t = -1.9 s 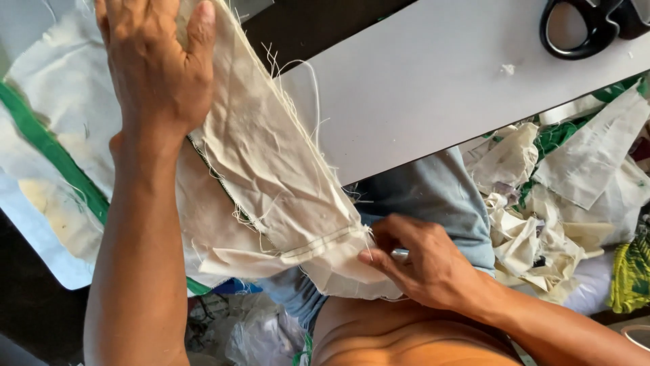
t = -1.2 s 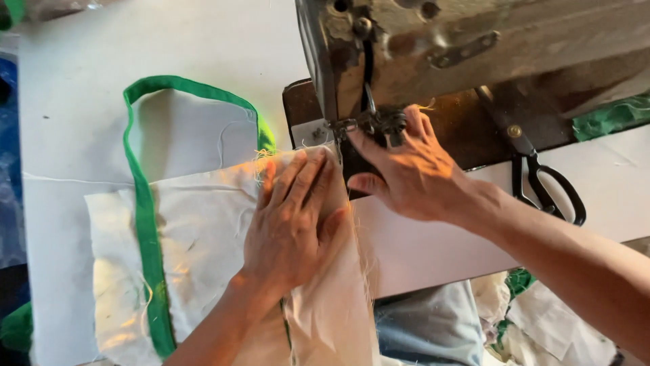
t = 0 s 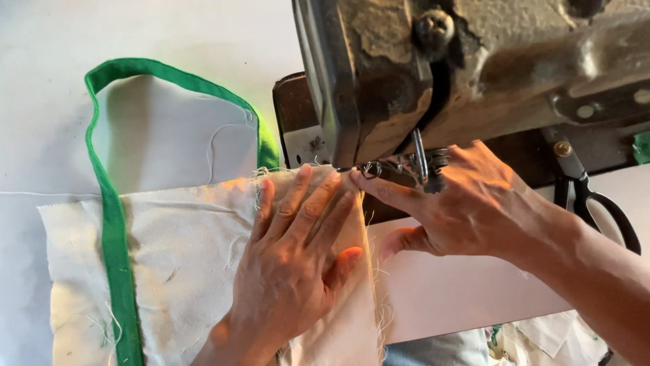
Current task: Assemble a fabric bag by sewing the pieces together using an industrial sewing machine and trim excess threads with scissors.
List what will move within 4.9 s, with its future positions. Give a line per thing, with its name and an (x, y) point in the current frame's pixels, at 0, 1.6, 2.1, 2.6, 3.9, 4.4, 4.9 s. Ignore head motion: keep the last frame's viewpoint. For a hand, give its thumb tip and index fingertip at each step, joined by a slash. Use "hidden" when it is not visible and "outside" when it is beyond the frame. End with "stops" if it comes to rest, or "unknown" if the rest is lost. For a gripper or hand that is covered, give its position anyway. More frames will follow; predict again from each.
white fabric bag with green handles: (213, 310) (223, 328) (217, 337) (209, 344) outside outside (281, 364)
left hand: (360, 246)/(354, 192) (362, 232)/(359, 182) (359, 245)/(355, 194) (355, 248)/(352, 196) outside outside outside

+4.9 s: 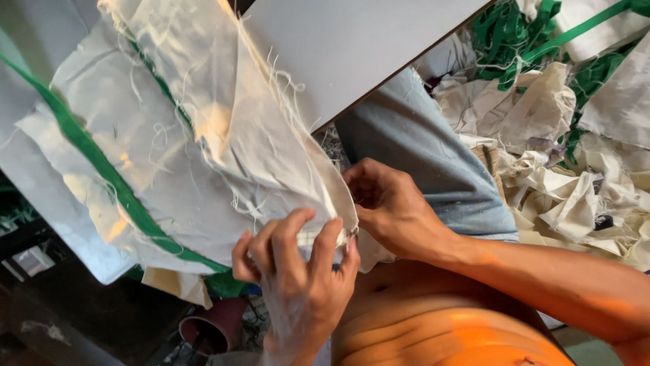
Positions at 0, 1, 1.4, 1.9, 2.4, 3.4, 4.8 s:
white fabric bag with green handles: (178, 142) (156, 181) (77, 233) (28, 257) (57, 209) (48, 195) (58, 215)
left hand: (339, 233)/(337, 231) (277, 264)/(295, 272) (229, 326)/(244, 316) (185, 343)/(205, 336) (127, 338)/(139, 352) (127, 328)/(127, 346) (182, 304)/(172, 320)
right hand: (339, 206)/(341, 195) (335, 240)/(322, 236) (262, 332)/(264, 320) (220, 344)/(205, 343) (177, 110)/(187, 98) (144, 103)/(156, 95) (133, 91)/(134, 108)

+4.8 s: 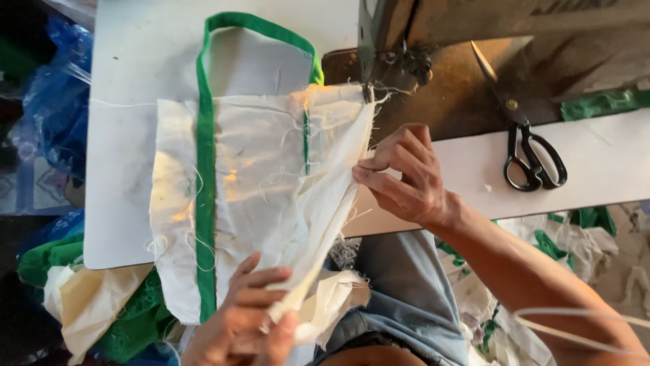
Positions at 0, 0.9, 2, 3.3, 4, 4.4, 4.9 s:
white fabric bag with green handles: (254, 198) (244, 207) (264, 201) (278, 166) (286, 159) (283, 156) (282, 147)
left hand: (289, 308)/(275, 318) (290, 319)/(290, 328) (353, 337)/(353, 345) (366, 169)/(376, 145) (370, 175)/(369, 138) (357, 189)/(369, 152) (353, 190)/(375, 138)
right hand: (359, 163)/(356, 171) (344, 163)/(334, 176) (369, 183)/(363, 180) (388, 182)/(387, 191) (391, 183)/(386, 192) (392, 181)/(387, 187) (386, 178)/(378, 174)

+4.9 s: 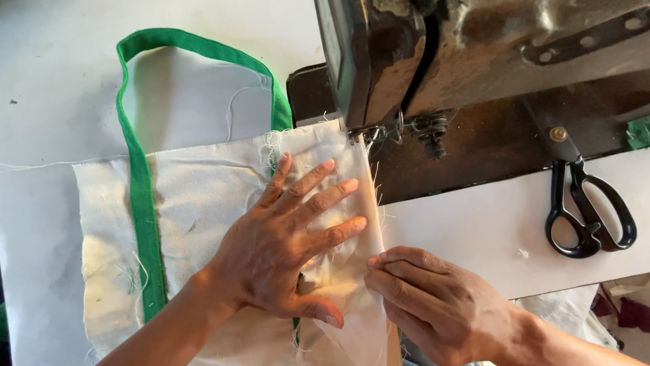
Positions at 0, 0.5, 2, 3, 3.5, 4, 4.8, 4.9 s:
white fabric bag with green handles: (234, 269) (214, 215) (235, 268) (241, 282) (227, 272) (222, 265) stops
left hand: (341, 329)/(366, 224) (327, 271)/(354, 184) outside outside outside outside outside outside
right hand: (387, 298)/(376, 285) (373, 239)/(361, 221) (364, 206)/(371, 227) (368, 187)/(372, 218) (362, 196)/(359, 217) (375, 199)/(351, 226) (356, 210)/(352, 232) (356, 218)/(351, 233)

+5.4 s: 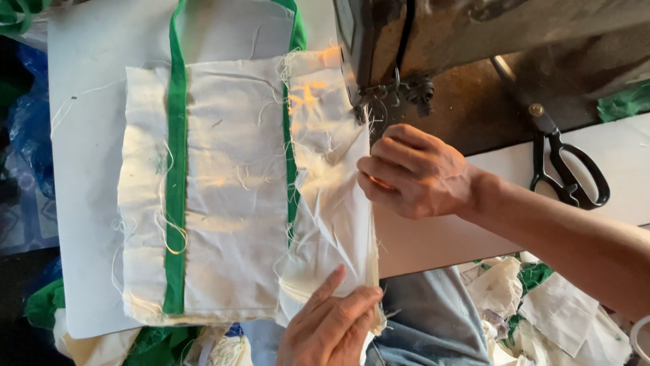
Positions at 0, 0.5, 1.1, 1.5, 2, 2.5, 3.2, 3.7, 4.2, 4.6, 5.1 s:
white fabric bag with green handles: (244, 188) (252, 188) (253, 192) (255, 189) (254, 178) (237, 171) (242, 183) (236, 173) (242, 173) (250, 181) (249, 190)
left hand: (372, 302)/(374, 288) (377, 303)/(398, 303) (385, 291)/(397, 301) (368, 310)/(374, 322) (336, 310)/(346, 300) (343, 169)/(352, 146) (348, 179)/(353, 142) (368, 209)/(351, 145) (345, 181)/(347, 161) (347, 175)/(351, 162) (346, 187)/(352, 156)
right hand: (360, 165)/(371, 172) (365, 161)/(381, 172) (366, 157)/(377, 167) (380, 142)/(377, 160) (360, 140)/(374, 146) (361, 143)/(360, 148) (391, 140)/(362, 147) (362, 151)/(367, 152) (380, 251)/(398, 250) (361, 347)/(374, 329) (382, 293)/(403, 272)

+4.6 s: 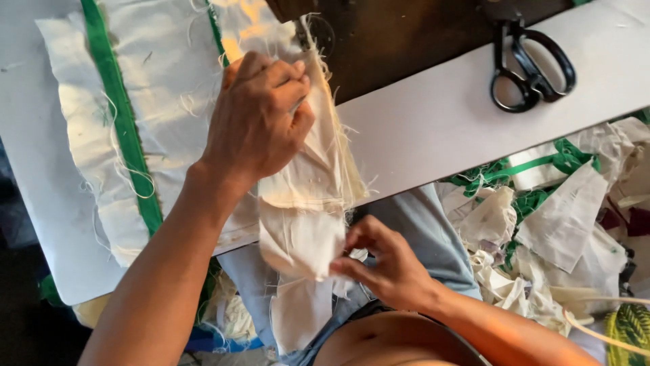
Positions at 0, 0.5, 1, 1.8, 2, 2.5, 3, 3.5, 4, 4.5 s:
white fabric bag with green handles: (198, 117) (198, 126) (193, 125) (198, 133) (202, 125) (197, 129) (210, 110) (217, 105) (209, 114) (214, 114)
left hand: (304, 102)/(307, 89) (301, 112)/(307, 81) (287, 108)/(299, 77) (134, 264)/(116, 253) (145, 265)/(104, 251) (134, 282)/(99, 258) (128, 268)/(103, 248) (320, 127)/(315, 102) (314, 125)/(306, 109) (310, 130)/(318, 106)
right hand: (338, 270)/(351, 253) (352, 215)/(369, 191) (351, 195)/(330, 191) (366, 199)/(336, 195) (369, 184)/(350, 180) (354, 211)/(337, 199) (359, 202)/(345, 196) (350, 211)/(329, 205) (353, 157)/(348, 141) (350, 161)/(332, 136)

